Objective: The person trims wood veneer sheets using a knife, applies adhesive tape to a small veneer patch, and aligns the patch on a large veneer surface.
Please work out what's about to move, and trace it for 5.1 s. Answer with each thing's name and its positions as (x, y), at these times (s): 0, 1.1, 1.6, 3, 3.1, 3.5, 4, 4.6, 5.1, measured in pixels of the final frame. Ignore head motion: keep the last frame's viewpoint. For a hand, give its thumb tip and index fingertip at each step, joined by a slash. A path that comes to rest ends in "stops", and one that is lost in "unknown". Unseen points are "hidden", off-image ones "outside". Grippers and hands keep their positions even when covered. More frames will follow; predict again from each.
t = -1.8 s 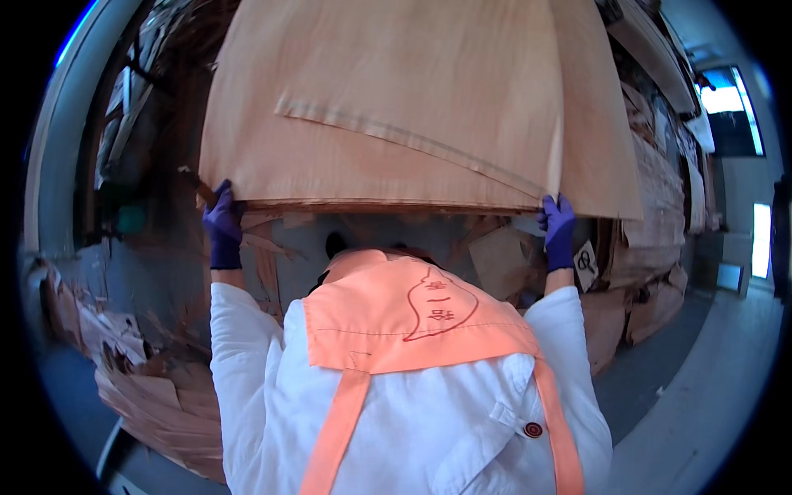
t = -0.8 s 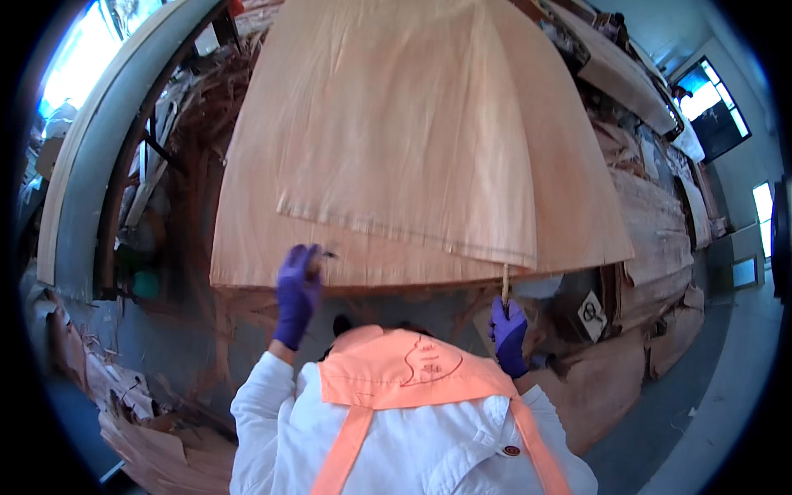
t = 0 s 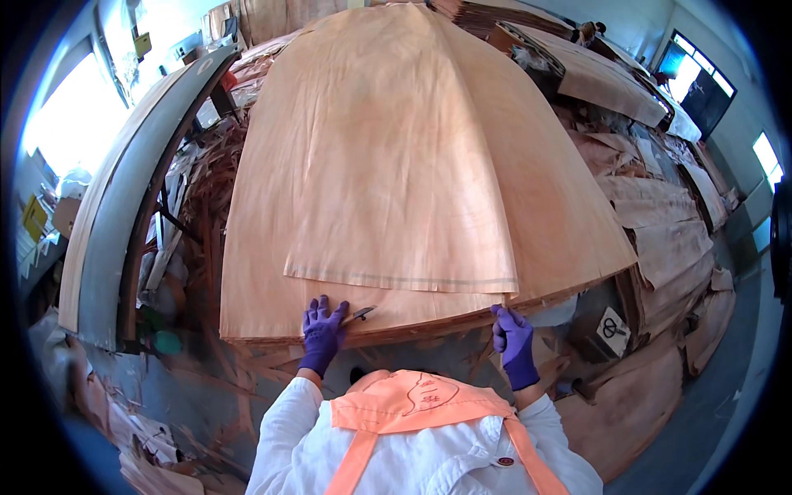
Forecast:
wooden-handled knife: (356, 316) (345, 319) (387, 213) (405, 202) (405, 202) (405, 202) (405, 202) (405, 202) hidden
long thin bamboo stick: (504, 299) (637, 262) (491, 102) (441, 116) stops
large thin veneer sheet: (396, 167) (428, 162) (373, 164) (327, 198) (321, 191) (303, 205) hidden hidden hidden
bundle of veneer sheets: (396, 198) (396, 198) (396, 198) (328, 244) (323, 238) (298, 251) (329, 185) (329, 201) (327, 207)
left hand: (344, 327)/(345, 304) (339, 328)/(341, 306) (371, 237)/(355, 208) (262, 337)/(277, 322) (249, 327)/(267, 311) (254, 307)/(263, 289) (302, 236)/(314, 218) (328, 244)/(305, 252) (289, 266)/(295, 261)
right hand: (503, 311)/(495, 310) (648, 340)/(648, 339) (551, 257)/(548, 262) (381, 298)/(363, 277) (382, 297)/(364, 275) (307, 328)/(305, 278) (327, 236)/(330, 223) (337, 248)/(330, 239) (352, 254)/(348, 242)

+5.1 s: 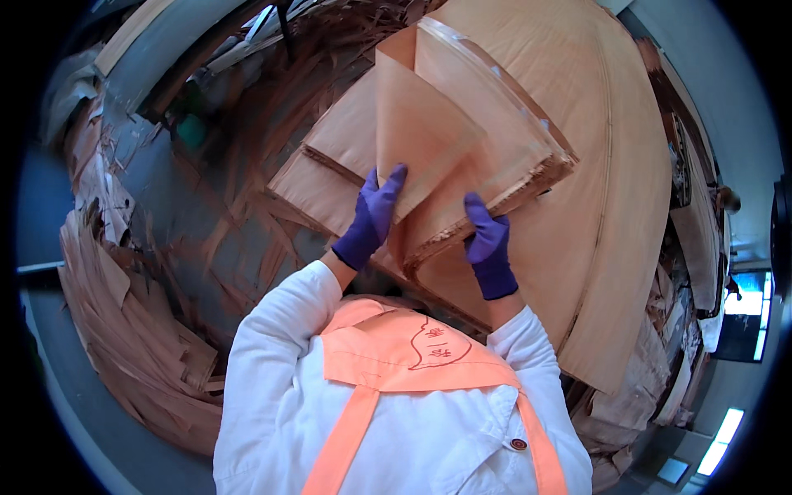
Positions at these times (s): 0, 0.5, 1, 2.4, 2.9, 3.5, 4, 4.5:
bundle of veneer sheets: (476, 142) (489, 157) (480, 135) stops
left hand: (402, 168)/(405, 164) (265, 191)/(282, 171) (463, 184)/(418, 155) (363, 161)/(353, 145) (468, 175)/(425, 148) (405, 158)/(405, 149) (470, 167)/(423, 141) (408, 147)/(396, 138)
right hand: (467, 208)/(472, 194) (481, 206)/(483, 193) (466, 206)/(463, 190) (471, 205)/(469, 200) (464, 217)/(462, 204) (459, 226)/(461, 201) stops

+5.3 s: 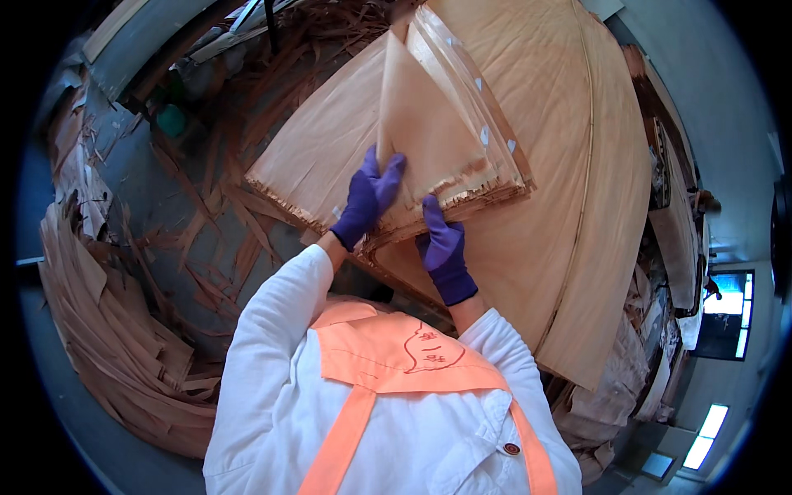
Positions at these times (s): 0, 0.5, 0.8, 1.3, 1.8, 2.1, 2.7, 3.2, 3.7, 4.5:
left hand: (396, 157)/(387, 148) (421, 169)/(378, 140) (419, 167)/(387, 144) (294, 159)/(303, 139) (431, 166)/(391, 135) (393, 149)/(382, 132) (428, 172)/(390, 141) (315, 142)/(302, 119) (427, 170)/(390, 141) (393, 163)/(376, 144)

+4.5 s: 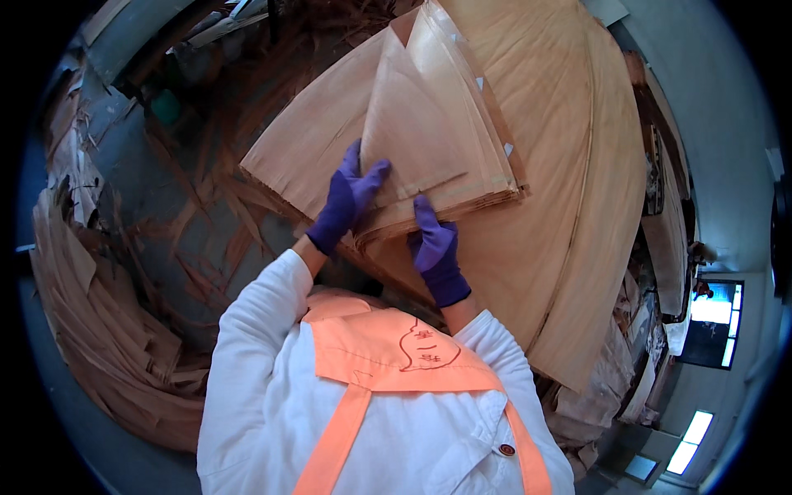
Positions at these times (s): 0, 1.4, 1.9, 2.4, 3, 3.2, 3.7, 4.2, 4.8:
left hand: (386, 164)/(368, 144) (364, 143)/(345, 109) (391, 154)/(378, 138) (409, 160)/(375, 122) (347, 135)/(332, 119) (334, 126)/(299, 90) (403, 161)/(381, 138) (407, 162)/(376, 122) (335, 133)/(319, 117)

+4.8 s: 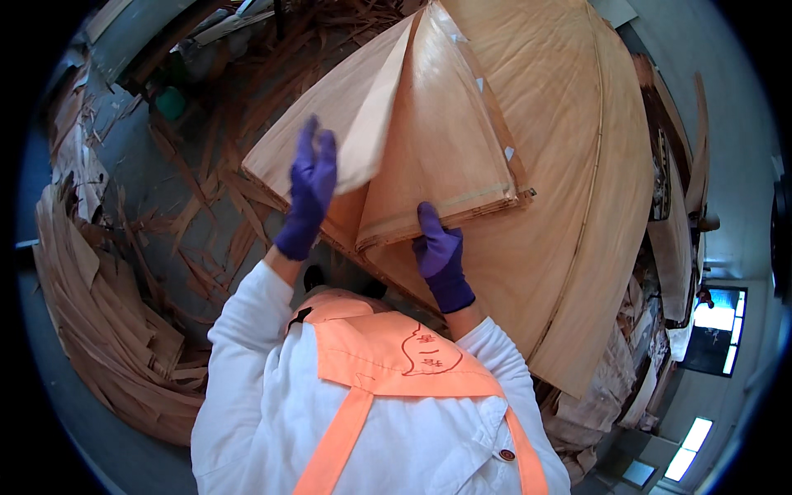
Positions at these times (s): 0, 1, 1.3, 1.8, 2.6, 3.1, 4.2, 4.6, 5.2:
left hand: (334, 137)/(318, 120) (338, 141)/(311, 102) (422, 177)/(390, 141) (331, 141)/(315, 113) (346, 139)/(325, 116) (424, 172)/(397, 142) (406, 155)/(395, 140) (342, 168)/(345, 146) (420, 172)/(387, 139)

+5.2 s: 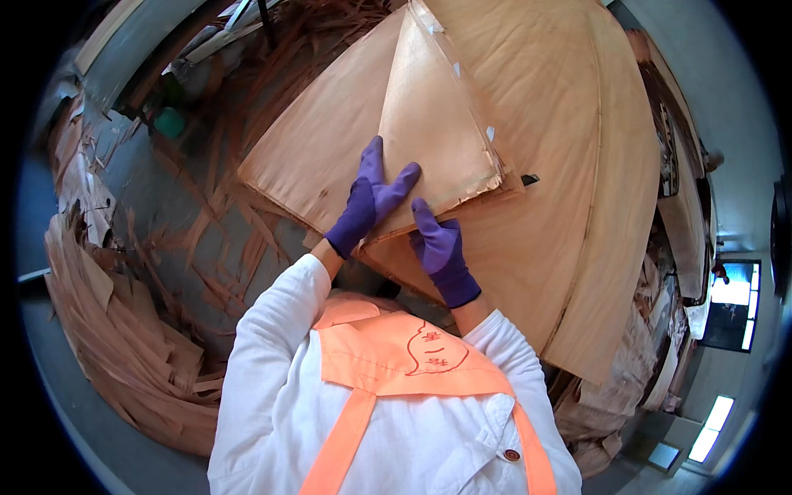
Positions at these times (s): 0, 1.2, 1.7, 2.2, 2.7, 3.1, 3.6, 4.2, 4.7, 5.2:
left hand: (410, 167)/(375, 138) (411, 164)/(378, 136) (334, 147)/(346, 140) (407, 165)/(369, 134) (349, 152)/(354, 142) (400, 163)/(366, 126) (387, 149)/(381, 136) (291, 153)/(269, 123) (384, 150)/(376, 132) (403, 172)/(375, 137)

